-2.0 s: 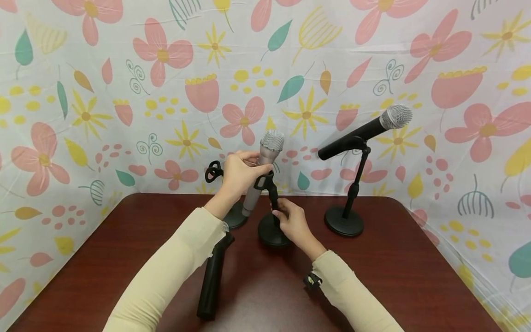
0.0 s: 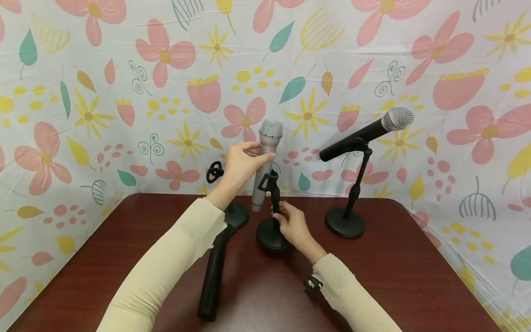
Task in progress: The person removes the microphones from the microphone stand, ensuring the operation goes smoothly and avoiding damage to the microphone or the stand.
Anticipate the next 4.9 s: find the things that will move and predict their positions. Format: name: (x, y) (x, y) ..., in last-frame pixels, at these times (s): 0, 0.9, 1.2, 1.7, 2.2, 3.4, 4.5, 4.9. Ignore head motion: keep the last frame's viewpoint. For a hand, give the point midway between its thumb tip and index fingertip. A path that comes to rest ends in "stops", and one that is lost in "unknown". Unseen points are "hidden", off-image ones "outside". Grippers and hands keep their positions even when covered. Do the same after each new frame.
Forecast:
silver microphone: (265, 165) (262, 155) (260, 152) (260, 150) (258, 144) hidden (245, 182) (245, 197)
short black microphone stand: (275, 212) (274, 211) (274, 210) (275, 211) (275, 209) (279, 211) (282, 204) (281, 203)
left hand: (276, 148) (271, 139) (269, 136) (269, 133) (266, 126) unknown

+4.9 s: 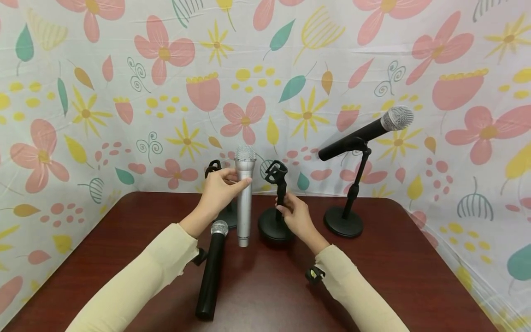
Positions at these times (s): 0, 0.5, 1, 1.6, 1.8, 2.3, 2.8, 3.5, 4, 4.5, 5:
silver microphone: (244, 196) (242, 211) (240, 231) (239, 247) (239, 251) (240, 260) (238, 268) stops
left hand: (256, 175) (252, 190) (250, 207) (249, 221) (249, 224) (251, 238) (250, 245) (249, 249) (248, 249) stops

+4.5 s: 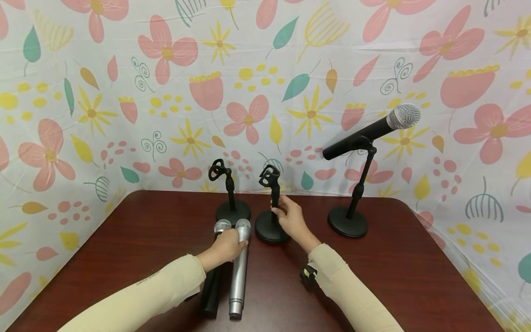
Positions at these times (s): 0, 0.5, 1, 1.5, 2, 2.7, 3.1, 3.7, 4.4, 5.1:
short black microphone stand: (275, 202) (275, 200) (273, 195) (271, 193) stops
left hand: (252, 246) (252, 244) (251, 244) (250, 243) (253, 237) (257, 241) (260, 244) (263, 247) (266, 250) (273, 241)
right hand: (280, 205) (280, 203) (279, 199) (276, 197) (276, 197) (275, 196) (276, 196) (276, 195) (295, 193) (331, 184)

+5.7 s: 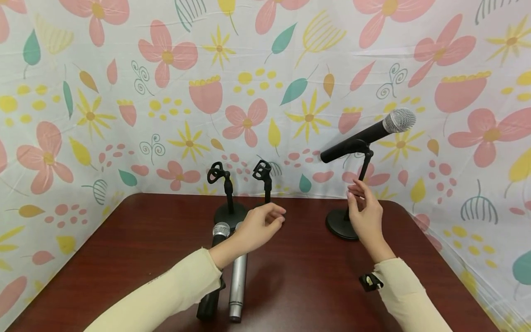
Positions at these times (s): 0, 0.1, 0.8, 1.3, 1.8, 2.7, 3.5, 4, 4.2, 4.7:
black microphone with silver mesh head: (368, 136) (368, 136) (368, 136) (368, 136) (370, 134) (361, 138) (357, 138) (346, 136) (345, 134) (324, 135)
tall black microphone stand: (356, 193) (356, 193) (355, 193) (356, 193) (355, 193) (351, 195) (350, 195) (344, 196) (339, 196) (325, 198)
left hand: (294, 216) (298, 211) (329, 180) (347, 157) (364, 144) (373, 135) (369, 135) (358, 135) (355, 135) (337, 134)
right hand: (359, 187) (364, 188) (365, 199) (359, 201) (359, 203) (354, 204) (352, 204) (348, 206) (342, 206) (327, 208)

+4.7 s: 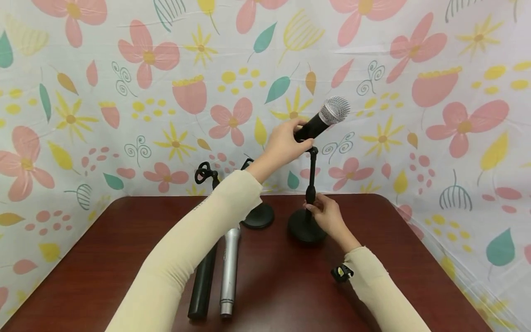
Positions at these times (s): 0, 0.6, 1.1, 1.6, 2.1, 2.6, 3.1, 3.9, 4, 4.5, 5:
black microphone with silver mesh head: (308, 133) (275, 144) (270, 143) (268, 143) (267, 142) (260, 130) (246, 139) (245, 183) (246, 186) (249, 205) (252, 222)
tall black microphone stand: (311, 194) (289, 201) (285, 201) (285, 201) (284, 202) (289, 202) (292, 199) (296, 194) stops
left hand: (320, 132) (292, 142) (287, 141) (286, 139) (283, 136) (276, 119) (260, 127) (257, 168) (258, 172) (261, 188) (262, 204)
right hand: (314, 204) (295, 213) (291, 213) (290, 213) (290, 213) (292, 215) (295, 209) (299, 204) stops

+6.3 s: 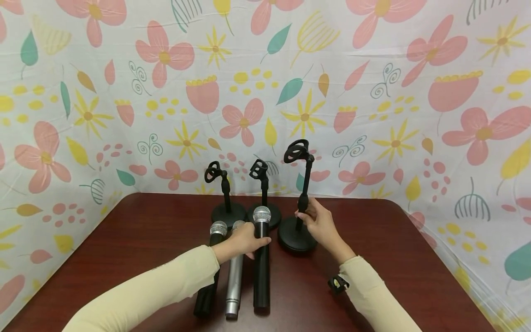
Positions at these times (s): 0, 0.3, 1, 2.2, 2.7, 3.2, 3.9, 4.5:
black microphone with silver mesh head: (262, 257) (261, 263) (260, 269) stops
tall black microphone stand: (303, 202) (303, 203) (302, 203) (302, 201) (306, 191) (306, 186) stops
left hand: (274, 242) (272, 246) (272, 252) (271, 251) (269, 242) (269, 234) (273, 232) (289, 214)
right hand: (306, 209) (306, 210) (305, 210) (305, 207) (309, 199) (310, 193) stops

